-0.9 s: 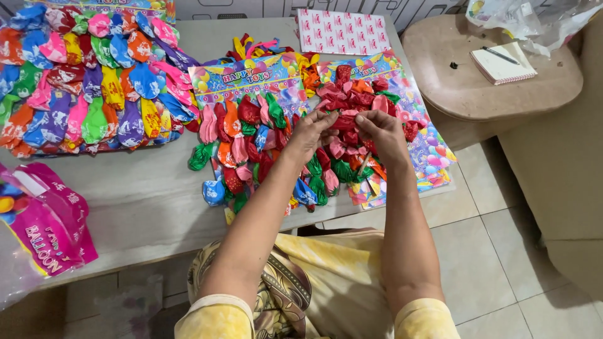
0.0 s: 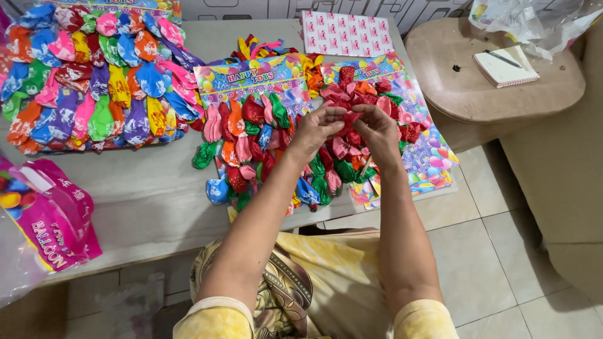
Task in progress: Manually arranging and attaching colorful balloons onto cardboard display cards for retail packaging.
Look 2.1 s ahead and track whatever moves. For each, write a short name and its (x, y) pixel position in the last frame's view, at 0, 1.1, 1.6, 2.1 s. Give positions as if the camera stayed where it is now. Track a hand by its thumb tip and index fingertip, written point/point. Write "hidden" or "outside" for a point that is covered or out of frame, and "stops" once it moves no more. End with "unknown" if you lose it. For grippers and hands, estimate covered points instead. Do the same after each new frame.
red balloon: (350, 119) (342, 113) (343, 118) (333, 116)
left hand: (345, 124)/(345, 108) (322, 108)/(319, 100) (326, 108)/(318, 102) (311, 100)/(308, 95)
right hand: (351, 121)/(352, 107) (362, 120)/(359, 111) (358, 115)/(362, 117) (352, 114)/(349, 127)

